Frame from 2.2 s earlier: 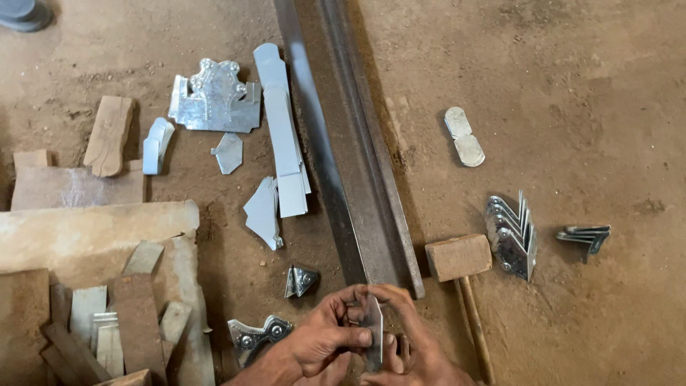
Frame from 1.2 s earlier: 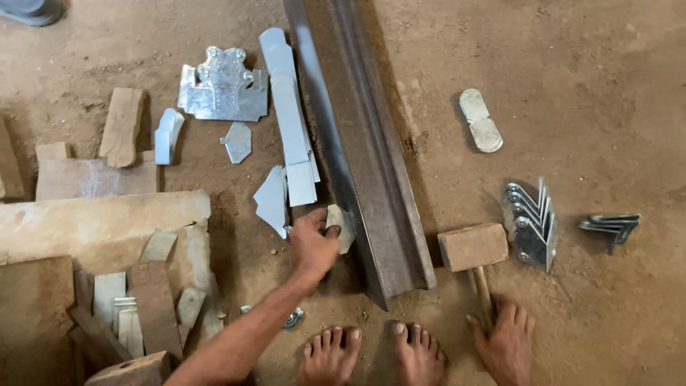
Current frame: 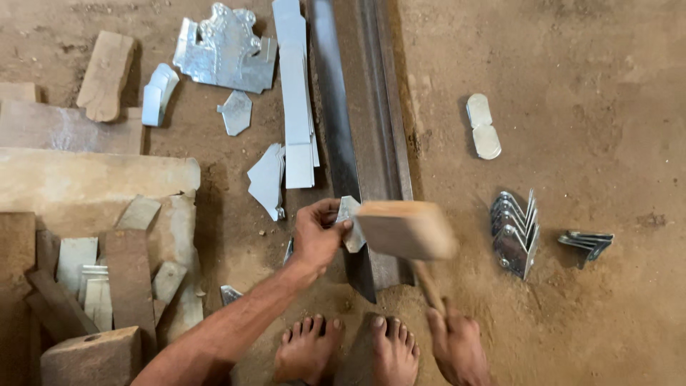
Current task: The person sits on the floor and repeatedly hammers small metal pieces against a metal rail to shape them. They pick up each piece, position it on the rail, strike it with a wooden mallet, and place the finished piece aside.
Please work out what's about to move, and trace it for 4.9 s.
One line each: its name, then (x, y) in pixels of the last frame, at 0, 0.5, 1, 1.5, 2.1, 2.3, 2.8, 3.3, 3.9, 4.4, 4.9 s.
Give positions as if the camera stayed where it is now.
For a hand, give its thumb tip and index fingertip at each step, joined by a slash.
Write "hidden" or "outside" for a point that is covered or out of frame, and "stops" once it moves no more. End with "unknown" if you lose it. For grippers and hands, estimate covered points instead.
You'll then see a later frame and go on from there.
wooden mallet: (405, 232) (459, 204) (635, 362) (468, 199) (614, 280) (484, 190) (480, 239) (469, 238) (458, 237) (513, 226) (570, 214)
small polygonal metal piece: (350, 224) (352, 223) (351, 224) (348, 221) (349, 225) (348, 223) hidden hidden (360, 213) (358, 217) (356, 211)
left hand: (349, 222)/(351, 206) (348, 222)/(348, 206) (348, 222)/(349, 210) (347, 218)/(347, 205) (355, 224)/(353, 216) (350, 225)/(348, 215) (378, 267)/(383, 258) (364, 239)/(366, 226) (354, 213)/(353, 204) stops
right hand: (379, 327)/(387, 321) (379, 324)/(389, 314) (385, 330)/(390, 310) (390, 316)/(397, 309) (390, 321)/(394, 320) (382, 330)/(385, 314) unknown

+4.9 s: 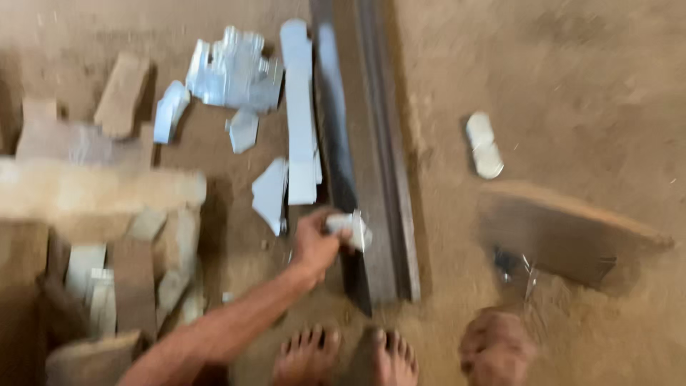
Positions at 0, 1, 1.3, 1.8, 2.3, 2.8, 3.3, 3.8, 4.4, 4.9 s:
wooden mallet: (563, 236) (437, 262) (473, 275) (435, 215) (619, 312) (634, 368) (561, 245) (441, 203) (447, 274) (441, 302)
small polygonal metal piece: (352, 228) (351, 239) (355, 237) (355, 237) (354, 238) (352, 236) (345, 228) (343, 225) (300, 266) hidden
left hand: (349, 233)/(347, 220) (349, 255)/(352, 242) (349, 244)/(352, 237) (351, 240)/(354, 237) (353, 240)/(353, 238) (353, 240)/(355, 235) (345, 234)/(340, 229) (339, 230)/(333, 221) (299, 268)/(284, 248) (252, 128)/(225, 112)
right hand: (384, 345)/(390, 328) (443, 313)/(455, 307) (454, 344)/(449, 347) (377, 348)/(384, 336) (403, 335)/(408, 343) (389, 325)/(399, 323) (502, 337)/(481, 329) (424, 301)/(421, 317) (353, 321)/(360, 308) (386, 320)/(393, 307)

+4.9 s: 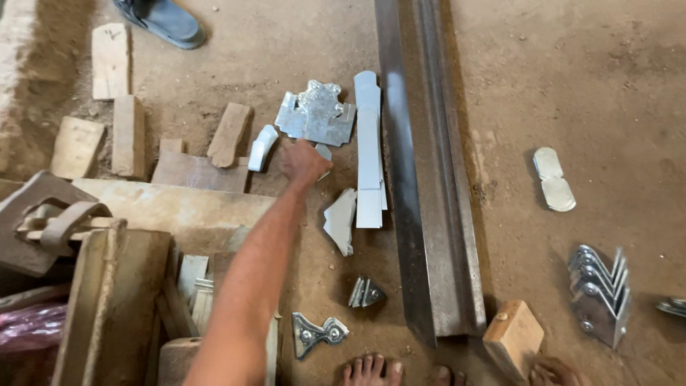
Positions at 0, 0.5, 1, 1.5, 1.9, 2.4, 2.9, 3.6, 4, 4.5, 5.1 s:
wooden mallet: (514, 341) (514, 341) (514, 341) (514, 341) (497, 280) outside (492, 263) (581, 252) (595, 263) (495, 277) (532, 293)
small polygonal metal piece: (323, 158) (433, 354) (447, 365) (399, 262) (412, 268) stops
left hand: (327, 160)/(305, 147) (430, 352)/(437, 328) (440, 357)/(461, 346) (395, 254)/(393, 243) (410, 266)/(412, 255) (414, 265)/(418, 256) (413, 264)/(415, 255) (411, 265)/(414, 257) (419, 269)/(413, 255) (418, 269)/(416, 258) (444, 340)/(462, 323)
right hand: (450, 357)/(459, 344) outside/(440, 318) outside/(446, 319) (526, 383)/(548, 371) (504, 384)/(491, 384) (440, 382)/(449, 375) (441, 382)/(448, 368) (444, 382)/(450, 373) (449, 378)/(456, 365) (461, 369)/(467, 373) outside/(512, 367)

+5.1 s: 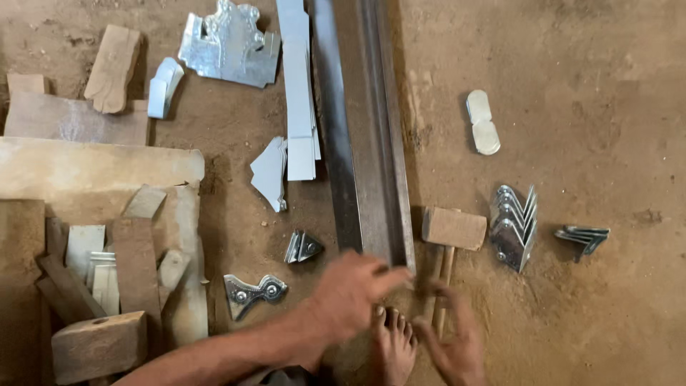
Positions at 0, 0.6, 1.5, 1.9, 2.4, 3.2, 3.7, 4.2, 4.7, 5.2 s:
wooden mallet: (453, 231) (453, 239) (423, 214) (613, 225) (451, 235) (469, 227) (418, 202) (460, 217) (475, 196) (558, 305)
left hand: (375, 281)/(391, 264) (346, 201)/(347, 192) (347, 201)/(345, 193) (347, 202)/(345, 195) (378, 272)/(400, 253) (348, 216)/(352, 215) (344, 217)/(346, 210) (349, 216)/(350, 208) (349, 217)/(348, 212) (340, 209)/(338, 203)
right hand: (423, 318)/(435, 296) (446, 312)/(455, 300) (424, 293)/(420, 313) (455, 290)/(451, 296) (422, 301)/(433, 278) (460, 305)/(457, 303) (419, 290)/(414, 304) (426, 291)/(436, 301) (452, 285)/(447, 302) (434, 279)/(430, 295)

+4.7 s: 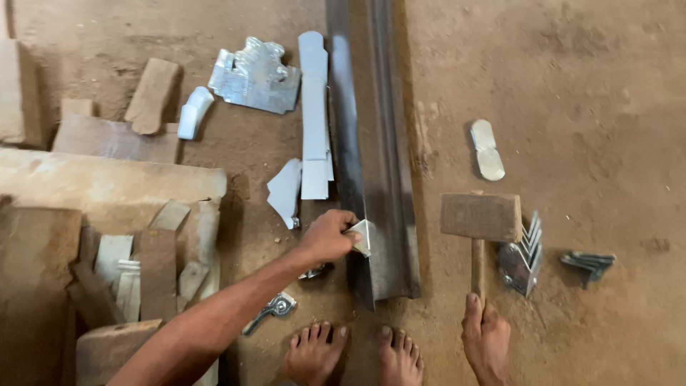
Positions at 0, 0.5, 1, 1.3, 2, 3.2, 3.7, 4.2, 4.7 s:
wooden mallet: (480, 219) (564, 328) (451, 241) (461, 271) stops
small polygonal metal piece: (360, 236) (351, 224) (315, 212) (320, 266) hidden hidden hidden hidden hidden
stack of folded triangular metal corners: (313, 271) (313, 271) (313, 271) (321, 268) (239, 142) stops
embossed metal ornament with two studs: (273, 309) (273, 309) (273, 309) (273, 309) (273, 309) (300, 305) (541, 182) (530, 178) (530, 178)
left hand: (358, 236)/(357, 231) (350, 227)/(348, 222) (313, 222)/(313, 215) (327, 272)/(312, 253) (260, 150)/(245, 128) (296, 325)/(284, 291) (360, 345)/(362, 327) (387, 312)/(392, 332) (382, 314)/(390, 334)
right hand: (459, 307)/(454, 325) (441, 300)/(437, 317) (455, 325)/(445, 343) (423, 322)/(426, 330) (380, 313)/(389, 309) (372, 354)/(377, 332) (536, 184)/(545, 170) (471, 337)/(487, 320) (436, 371)/(454, 358)

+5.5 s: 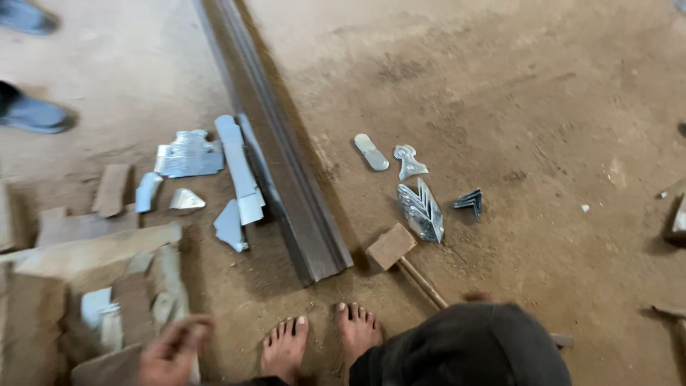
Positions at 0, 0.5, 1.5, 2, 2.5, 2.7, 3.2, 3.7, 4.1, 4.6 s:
wooden mallet: (392, 248) (392, 248) (392, 248) (392, 248) (398, 256) (408, 258) (374, 189) (373, 233) stops
stack of flat triangular metal cutouts: (229, 225) (229, 225) (229, 225) (229, 225) (233, 216) (232, 227) (224, 245) (227, 247) (220, 257) (216, 254)
left hand: (232, 314)/(217, 306) (242, 196)/(226, 171) (301, 341)/(281, 270) (309, 336)/(302, 277) (242, 242)/(220, 219) (242, 248)/(217, 230) (232, 260)/(209, 245) (238, 260)/(212, 246) (224, 262)/(207, 249) (212, 251)/(207, 240)
right hand: (421, 309)/(425, 288) (357, 150)/(423, 58) (308, 312)/(301, 297) (311, 302)/(300, 288) (405, 276)/(411, 260) (413, 270)/(418, 262) (334, 227)/(335, 236) (382, 290)/(390, 294) (386, 293)/(396, 293) (381, 290)/(395, 284)

